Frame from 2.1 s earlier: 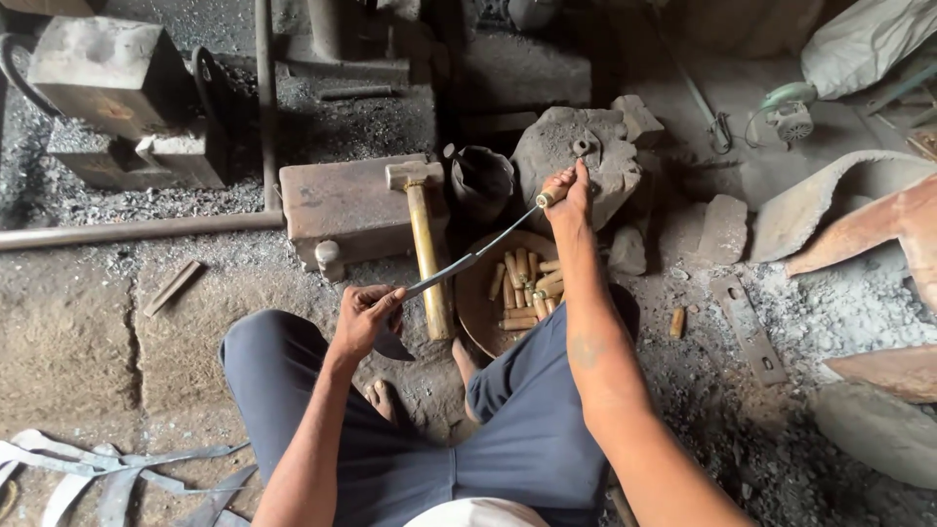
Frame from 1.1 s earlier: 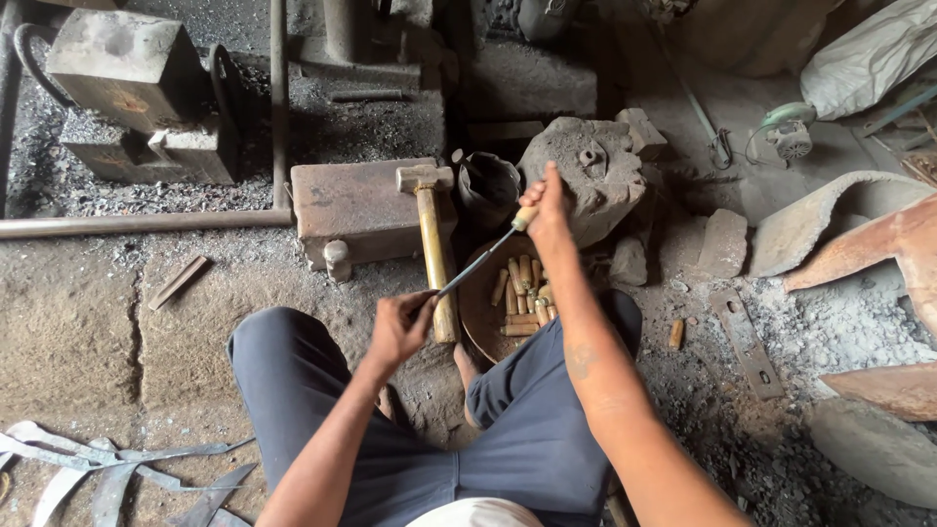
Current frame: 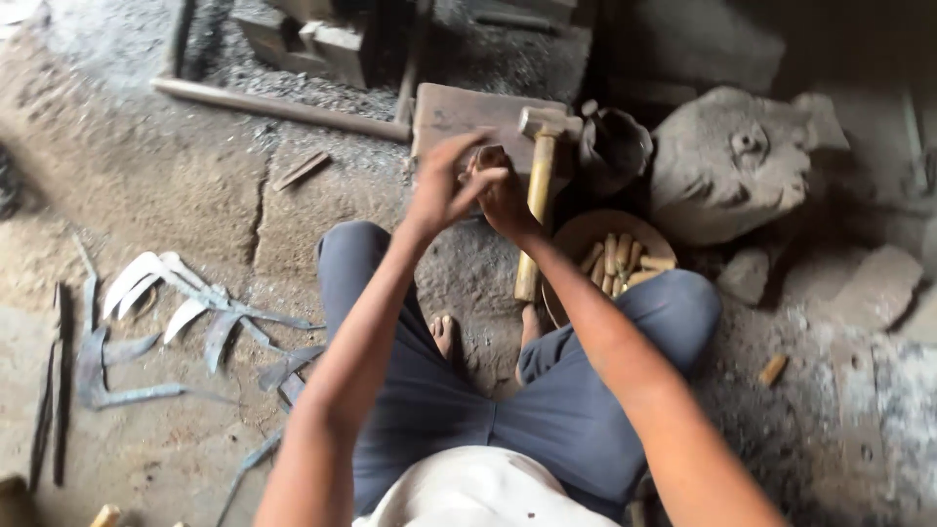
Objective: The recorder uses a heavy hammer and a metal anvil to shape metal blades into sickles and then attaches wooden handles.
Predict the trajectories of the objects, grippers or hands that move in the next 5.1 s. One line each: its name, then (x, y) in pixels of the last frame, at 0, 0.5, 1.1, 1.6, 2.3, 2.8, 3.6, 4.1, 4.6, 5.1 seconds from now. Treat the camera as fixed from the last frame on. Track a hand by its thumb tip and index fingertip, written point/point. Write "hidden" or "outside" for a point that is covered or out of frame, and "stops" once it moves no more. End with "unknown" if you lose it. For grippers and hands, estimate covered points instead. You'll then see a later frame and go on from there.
sickle with wooden handle: (486, 170) (461, 125) (473, 154) (489, 163) (482, 160) (470, 163) (484, 203) (489, 201) (498, 171) (490, 172)
heavy hammer with yellow handle: (539, 187) (513, 182) (505, 158) (462, 194) (486, 202) (438, 188) (540, 186) (541, 183) (584, 110) (507, 182)
left hand: (490, 165)/(482, 135) (491, 110)/(479, 129) (499, 147)/(481, 165) (510, 162)/(501, 172) (502, 166)/(491, 176) (497, 172)/(491, 178) (501, 171)/(486, 179) (506, 177)/(489, 186) (521, 158)/(504, 177) (509, 163)/(501, 171)
right hand: (474, 180)/(479, 162) (521, 175)/(520, 182) (540, 152)/(550, 144) (501, 192)/(516, 180) (517, 193)/(533, 178) (483, 190)/(494, 185) (543, 167)/(549, 191) (525, 169)/(538, 195) (597, 134)/(581, 170) (535, 167)/(549, 199)

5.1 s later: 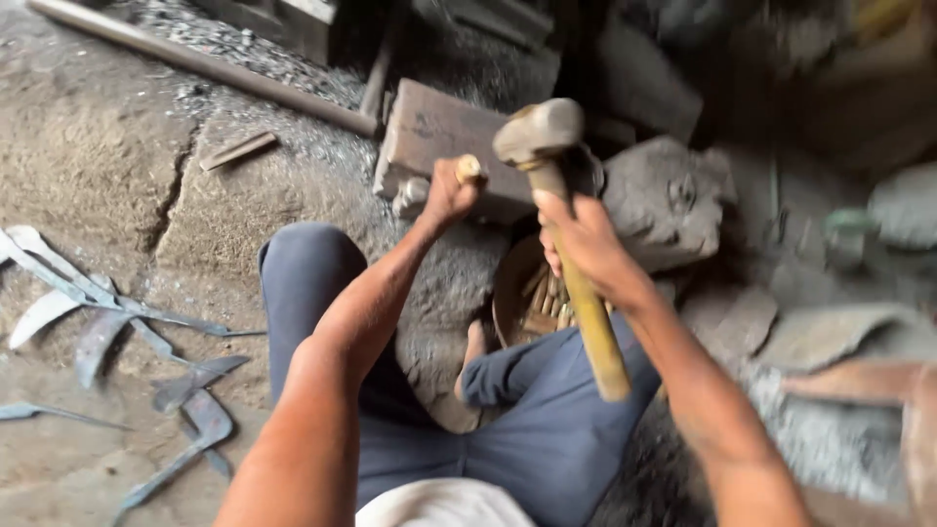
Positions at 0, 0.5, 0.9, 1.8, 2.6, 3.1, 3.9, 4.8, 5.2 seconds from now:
sickle with wooden handle: (466, 173) (447, 166) (470, 203) (438, 225) (442, 219) (441, 216) (408, 147) (388, 174) (396, 178)
heavy hammer with yellow handle: (564, 231) (544, 233) (754, 168) (660, 107) (513, 207) (498, 210) (539, 244) (506, 227) (551, 177)
left hand: (487, 168)/(477, 174) (478, 170)/(474, 174) (482, 195)/(468, 193) (458, 187)/(450, 212) (459, 181)/(459, 214) (458, 177)/(456, 211) (411, 98)/(408, 114) (330, 128)/(344, 142) (331, 129)/(342, 145)
right hand: (544, 193)/(547, 225) (520, 205)/(528, 237) (696, 154)/(708, 143) (648, 86)/(637, 103) (496, 189)/(503, 196) (486, 204)/(492, 211) (514, 232)/(523, 242) (501, 203)/(504, 229) (539, 183)/(536, 204)

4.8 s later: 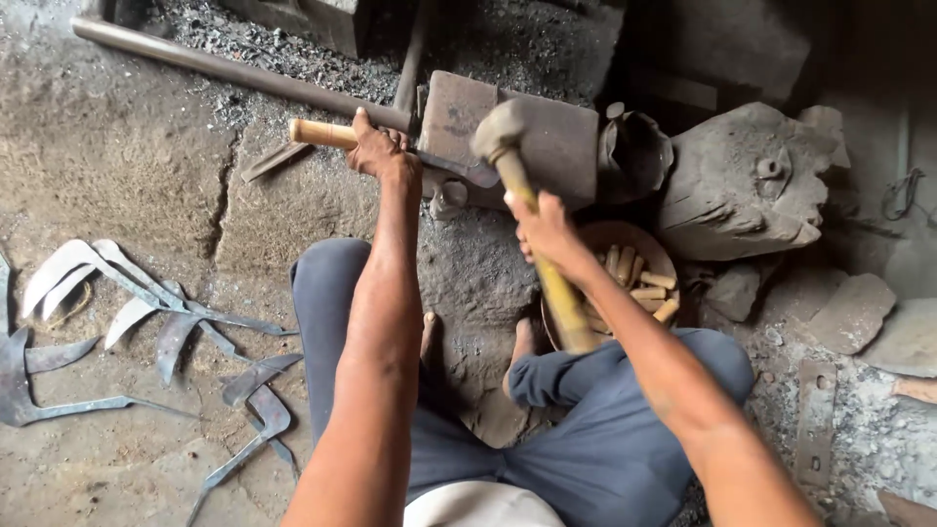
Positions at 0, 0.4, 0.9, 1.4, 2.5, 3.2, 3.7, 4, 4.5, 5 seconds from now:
sickle with wooden handle: (417, 158) (425, 160) (423, 157) (491, 214) (419, 358) (432, 359) (450, 359) (470, 359) (435, 213) (431, 207)
heavy hammer with yellow handle: (530, 212) (578, 160) (585, 237) (562, 212) (549, 221) (531, 196) (523, 156) (541, 187) (542, 194) (519, 160)
left hand: (360, 114)/(375, 128) (362, 115)/(374, 130) (337, 91)/(354, 103) (365, 179)/(323, 165) (445, 297)/(445, 285) (457, 283)/(455, 277) (424, 267)/(419, 267) (369, 283)/(351, 278) (397, 259)/(380, 256) (420, 213)/(416, 216)
right hand: (525, 187)/(529, 214) (564, 166)/(563, 188) (567, 210)/(573, 232) (541, 189)/(549, 210) (527, 195)/(536, 211) (519, 197)/(531, 212) (514, 157)/(519, 165) (519, 159)/(531, 178) (528, 162)/(533, 186) (505, 166)/(506, 190)

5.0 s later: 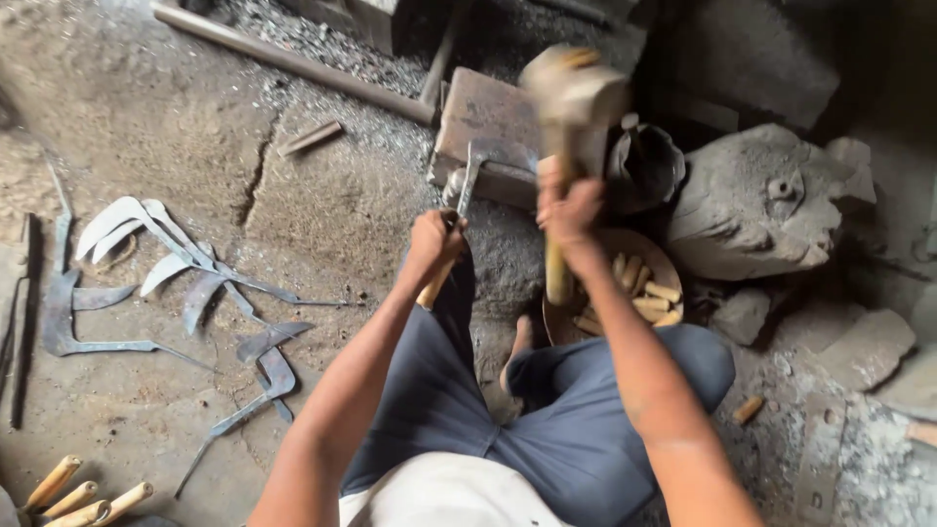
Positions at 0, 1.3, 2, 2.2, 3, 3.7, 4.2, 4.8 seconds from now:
sickle with wooden handle: (463, 202) (440, 210) stops
heavy hammer with yellow handle: (561, 173) hidden (590, 252) (599, 260) (580, 252) (791, 255) (788, 262) (782, 276)
short metal punch bar: (310, 139) (310, 139) (310, 139) (310, 139) (398, 77) (535, 168) stops
left hand: (466, 221)/(463, 224) (378, 409)/(384, 422) (323, 314)/(326, 303) (309, 210)/(285, 174) (420, 97)/(422, 93) (548, 186)/(550, 171) (544, 188)/(541, 177) (546, 191)/(536, 178)

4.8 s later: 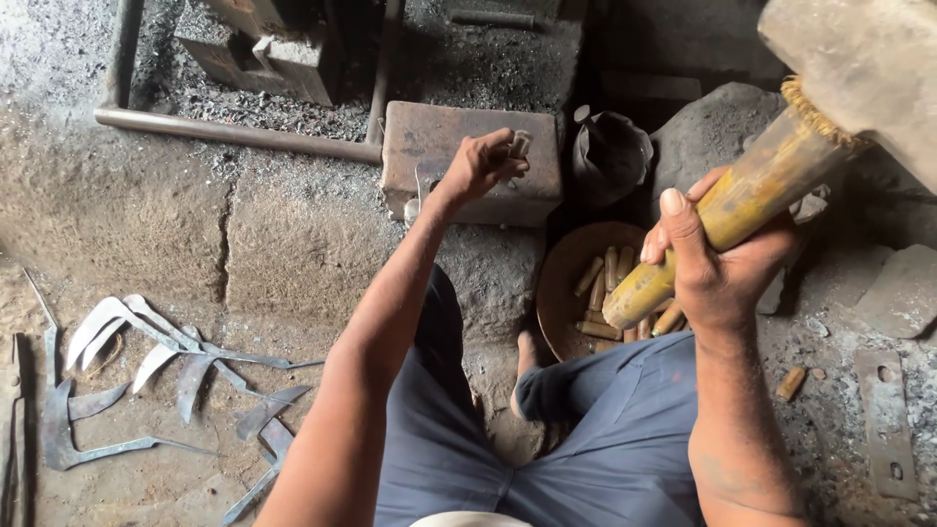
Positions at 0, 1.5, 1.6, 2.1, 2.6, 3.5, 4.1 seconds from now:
heavy hammer with yellow handle: (750, 190) (774, 199) (782, 216) (596, 221) (694, 190) (602, 206) (564, 230)
short metal punch bar: (518, 148) (519, 152) (520, 152) (527, 157) (530, 153) (517, 141) (421, 100)
left hand: (524, 164)/(511, 153) (523, 164)/(507, 158) (525, 165)/(511, 159) (537, 171)/(530, 159) (534, 165)/(522, 156) (526, 154)/(523, 139) (425, 92)/(422, 78)
right hand: (673, 193)/(691, 204) (687, 215)/(700, 222) (700, 220)/(711, 225) (578, 241)/(589, 245) (632, 214)/(643, 214) (574, 227)/(588, 208) (552, 235)/(571, 219)

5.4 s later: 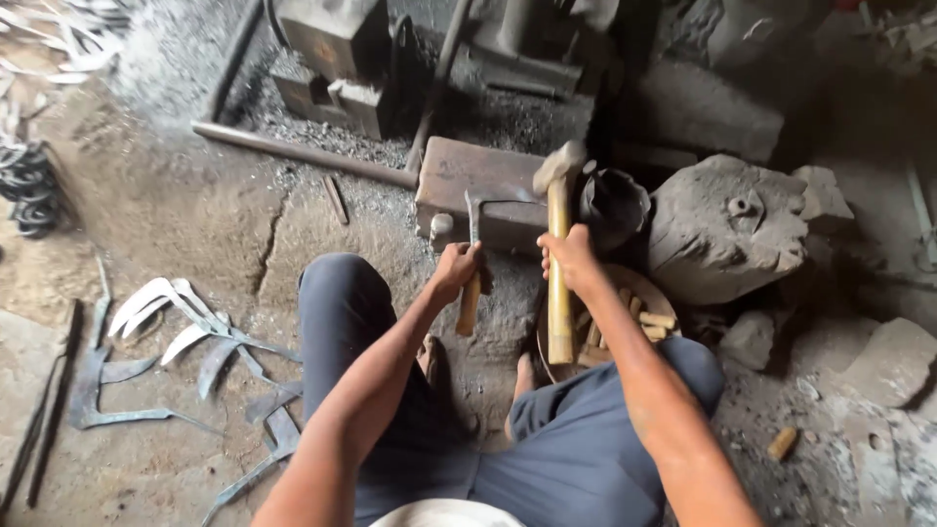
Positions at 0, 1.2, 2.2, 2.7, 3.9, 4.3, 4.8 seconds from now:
sickle with wooden handle: (474, 231) (472, 220) (469, 211) (464, 210) (507, 203) (495, 205) (481, 170)
heavy hammer with yellow handle: (559, 242) (545, 251) (587, 247) (589, 246) (625, 165) (555, 239) (565, 251)
left hand: (478, 243)/(478, 261) (501, 247)/(498, 272) (495, 240)/(493, 260) (492, 239)/(491, 258) (511, 244)/(516, 264) (506, 243)/(510, 263) (506, 214)/(517, 226)
right hand: (540, 237)/(554, 238) (540, 243)/(552, 244) (578, 251)/(598, 248) (581, 243)/(600, 242) (584, 194)/(592, 197) (539, 252)/(548, 254) (542, 233)/(565, 226)

